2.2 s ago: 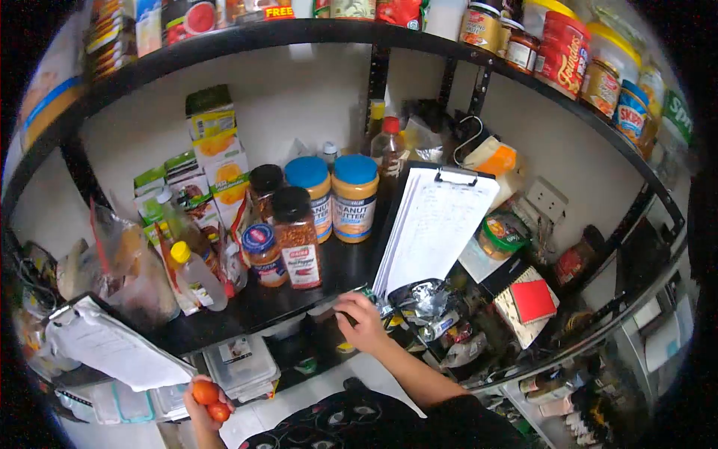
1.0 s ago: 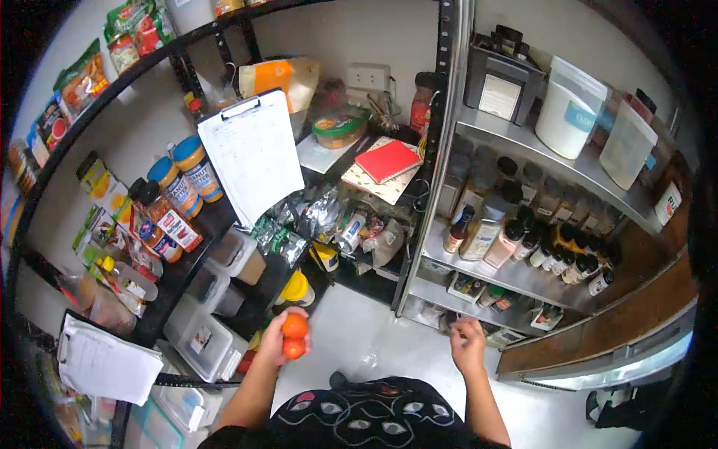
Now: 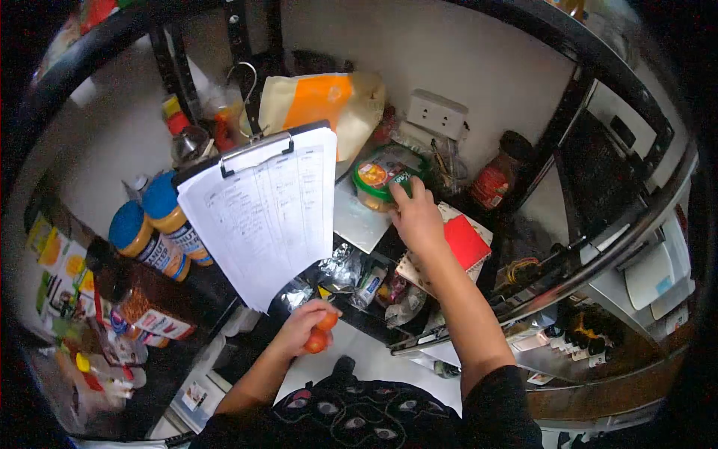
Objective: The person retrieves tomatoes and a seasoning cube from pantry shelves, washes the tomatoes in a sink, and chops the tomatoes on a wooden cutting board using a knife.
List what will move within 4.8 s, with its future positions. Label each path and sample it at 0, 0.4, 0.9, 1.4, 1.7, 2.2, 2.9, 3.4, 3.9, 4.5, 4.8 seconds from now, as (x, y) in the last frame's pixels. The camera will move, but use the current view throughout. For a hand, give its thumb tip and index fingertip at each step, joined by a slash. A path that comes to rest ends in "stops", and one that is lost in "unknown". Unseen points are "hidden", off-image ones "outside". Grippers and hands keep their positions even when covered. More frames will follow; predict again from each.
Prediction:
two red tomatoes: (320, 330) (334, 298) (350, 280) (351, 278) (353, 278) (351, 281) (345, 291) (341, 294) (335, 296) (329, 300) (327, 301)
green Knorr tub lid: (388, 172) (395, 199) (410, 180) (402, 191) (396, 209) (397, 208) (396, 207) (401, 202) stops
clear tub of seasoning cubes: (381, 193) (386, 219) (387, 226) stops
left hand: (323, 313)/(331, 313) (340, 277)/(348, 273) (360, 264)/(365, 245) (359, 256)/(367, 251) (359, 254)/(367, 247) (357, 260)/(364, 254) (351, 270)/(358, 263) (346, 273)/(355, 267) (339, 273)/(347, 268) (331, 277)/(339, 271) (333, 281)/(339, 273)
right hand: (398, 208)/(400, 192) (403, 240)/(404, 227) (436, 206)/(442, 193) (427, 223)/(431, 208) (411, 257)/(409, 244) (414, 256)/(407, 243) (413, 255)/(408, 243) (416, 245)/(419, 231) (416, 236)/(420, 224) (405, 247)/(399, 229) (406, 246)/(413, 222)

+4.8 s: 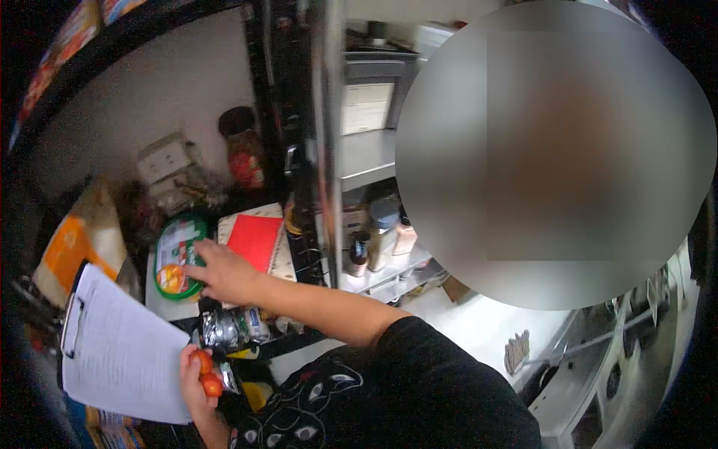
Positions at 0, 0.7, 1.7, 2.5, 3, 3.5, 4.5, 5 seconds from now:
two red tomatoes: (206, 374) (250, 381) (442, 354) (532, 269) (517, 335) (468, 383) outside hidden
left hand: (193, 358)/(193, 347) (239, 363)/(252, 352) (437, 333)/(452, 334) (536, 247)/(542, 255) (517, 315)/(525, 320) (459, 372)/(476, 369) (423, 442)/(424, 445) outside
right hand: (204, 288)/(187, 268) (424, 335)/(427, 322) (561, 400)/(565, 397) (584, 376)/(588, 372) (593, 390)/(596, 385) (577, 417)/(581, 413) outside outside

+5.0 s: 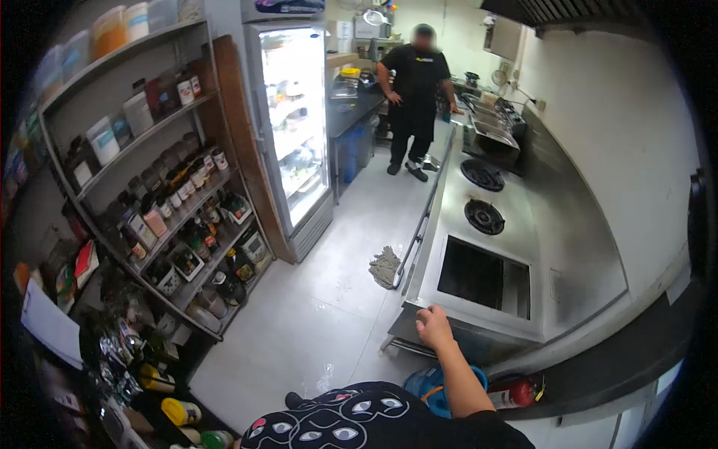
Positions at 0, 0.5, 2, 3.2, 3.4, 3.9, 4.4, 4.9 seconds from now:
two red tomatoes: hidden hidden (222, 319) (206, 225) (206, 228) (206, 227) (213, 235) (246, 252)
left hand: (247, 426)/(250, 433) (244, 428)/(248, 437) (202, 321)/(189, 309) (60, 279)/(56, 274) (56, 284)/(53, 283) (56, 294)/(55, 290) (64, 266)/(65, 264) (69, 262)/(67, 262)
right hand: (418, 323)/(419, 315) (412, 331)/(414, 321) (222, 294)/(214, 313) (206, 206)/(204, 219) (206, 210)/(204, 223) (206, 209)/(204, 222) (216, 219)/(214, 228) (251, 235)/(249, 243)

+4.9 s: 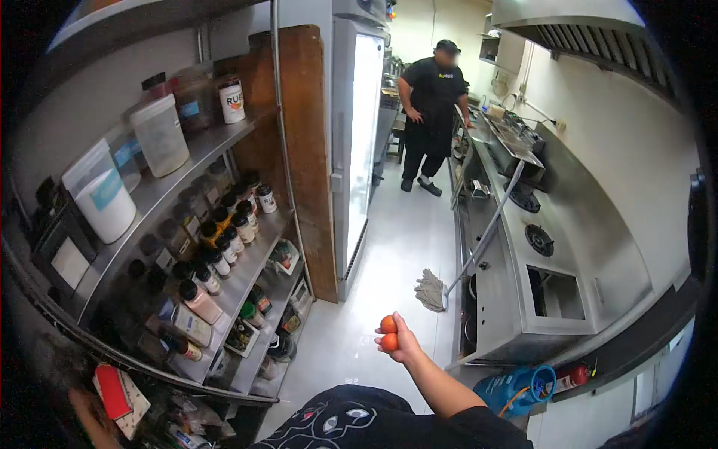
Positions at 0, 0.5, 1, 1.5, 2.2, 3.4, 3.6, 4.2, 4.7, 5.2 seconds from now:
two red tomatoes: (389, 333) (392, 330) (378, 328) (377, 323) (366, 332) (458, 270) (453, 251) (469, 217) (466, 175) (447, 149)
gold-wrapped seasoning cube: hidden hidden hidden hidden hidden (306, 297) (330, 272) (413, 175) (402, 169) hidden
right hand: (396, 313)/(384, 321) (399, 309)/(386, 318) (383, 306)/(371, 315) (378, 301)/(369, 311) (371, 310)/(358, 325) (470, 255)/(456, 260) (463, 240)/(451, 244) (478, 209)/(469, 211) (471, 169)/(464, 172) (452, 144)/(448, 147)

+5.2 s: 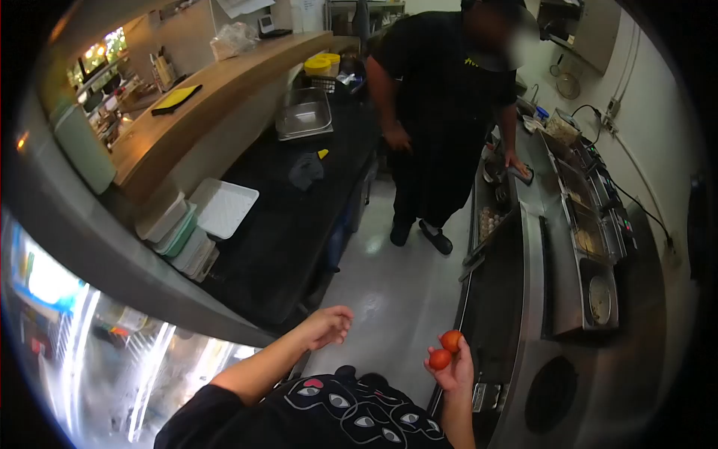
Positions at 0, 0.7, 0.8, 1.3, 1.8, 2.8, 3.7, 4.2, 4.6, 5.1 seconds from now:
two red tomatoes: (445, 350) (405, 184) (396, 175) (398, 133) (381, 114) (425, 84) (444, 80) (423, 68) (402, 61) (394, 60)
left hand: (347, 322)/(351, 316) (412, 188)/(397, 175) (400, 175)/(388, 166) (399, 130)/(398, 132) (378, 107)/(379, 114) (425, 78)/(427, 84) (441, 74)/(446, 82) (425, 63)/(423, 66) (404, 57)/(398, 58) (396, 59)/(391, 58)
right hand: (464, 340)/(452, 334) (407, 178)/(404, 176) (399, 165)/(395, 166) (410, 119)/(399, 128) (434, 108)/(430, 110) (442, 106)/(443, 106) (452, 107)/(450, 114) (458, 151)/(458, 163) (510, 149)/(513, 147) (484, 116)/(487, 121)

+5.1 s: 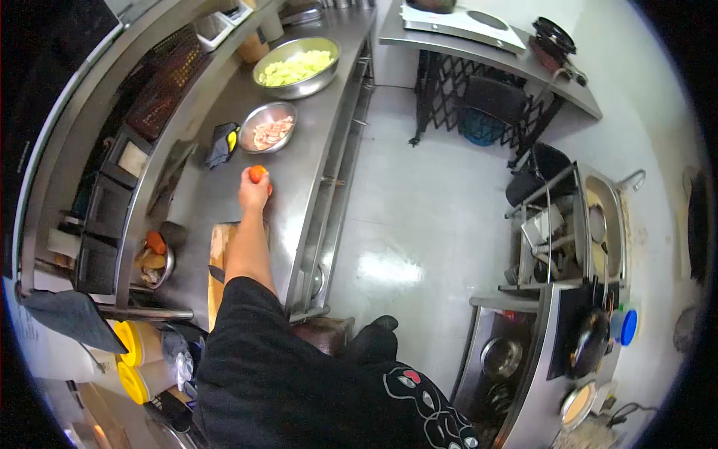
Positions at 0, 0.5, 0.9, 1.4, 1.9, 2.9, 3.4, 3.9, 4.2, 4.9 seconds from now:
two red tomatoes: (260, 177) (264, 174) (259, 172) (269, 170) (307, 164) (607, 215) (612, 201) (610, 197) (609, 198) hidden
left hand: (266, 174)/(252, 169) (273, 177)/(260, 167) (267, 175)/(256, 168) (275, 177)/(263, 164) (316, 169)/(309, 154) (618, 187)/(624, 185) (622, 198)/(623, 196) stops
right hand: (486, 423)/(490, 421) (493, 326)/(492, 321) (483, 278)/(481, 276) (480, 239)/(480, 234) (494, 227)/(494, 221) (617, 220)/(610, 211) (620, 208)/(616, 200) (619, 203)/(616, 202) (615, 198)/(615, 202) (606, 206)/(607, 208)

